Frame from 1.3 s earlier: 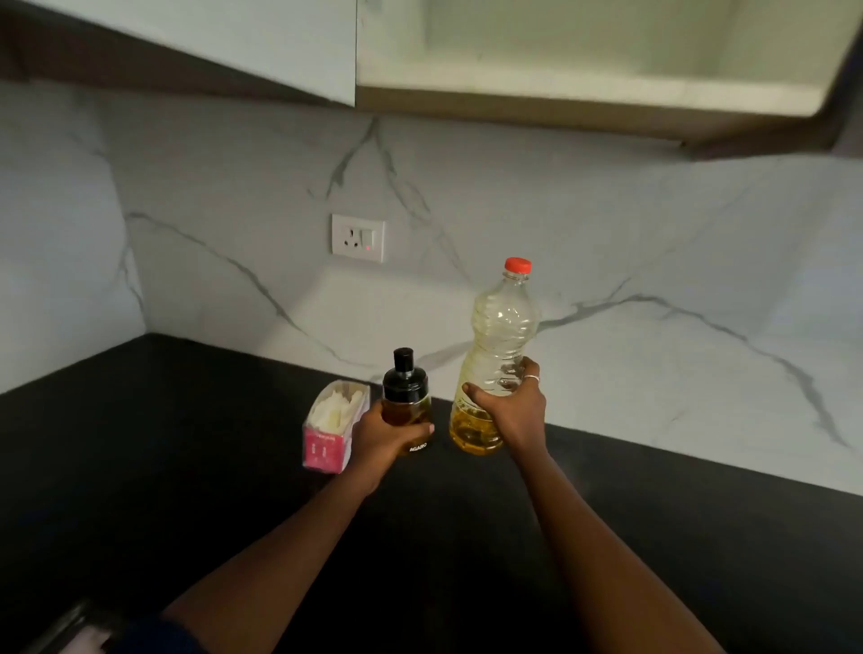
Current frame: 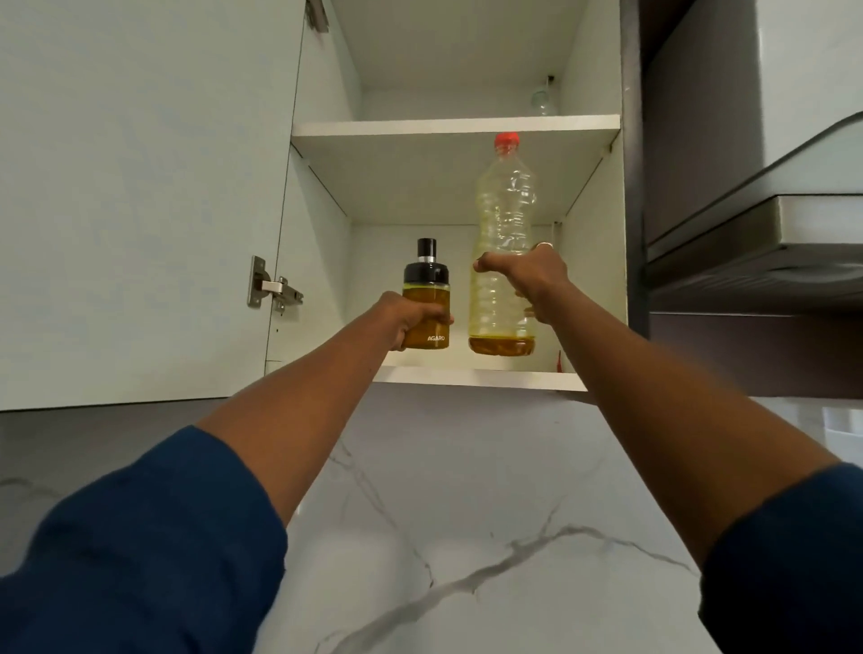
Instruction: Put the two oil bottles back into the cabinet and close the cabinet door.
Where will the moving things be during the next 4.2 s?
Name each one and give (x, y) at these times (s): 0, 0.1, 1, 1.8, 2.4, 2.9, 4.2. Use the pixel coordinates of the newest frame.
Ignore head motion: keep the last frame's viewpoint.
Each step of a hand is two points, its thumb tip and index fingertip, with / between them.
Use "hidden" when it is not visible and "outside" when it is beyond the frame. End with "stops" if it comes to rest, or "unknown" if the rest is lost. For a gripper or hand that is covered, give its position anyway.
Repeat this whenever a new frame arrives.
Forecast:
small oil bottle with black cap: (426, 297) (428, 304) (425, 326) (420, 321) (420, 321) hidden hidden
large clear oil bottle with red cap: (504, 248) (499, 255) (491, 286) (490, 277) (490, 277) (490, 277) hidden
brown cabinet door with white inside: (142, 202) (142, 202) (142, 202) (142, 202) outside (268, 71) (448, 224)
left hand: (456, 316)/(425, 304) (456, 322)/(424, 310) (430, 309)/(401, 314) outside unknown
right hand: (475, 259)/(512, 255) (469, 266)/(508, 260) (471, 317)/(520, 295) outside/(127, 223) unknown

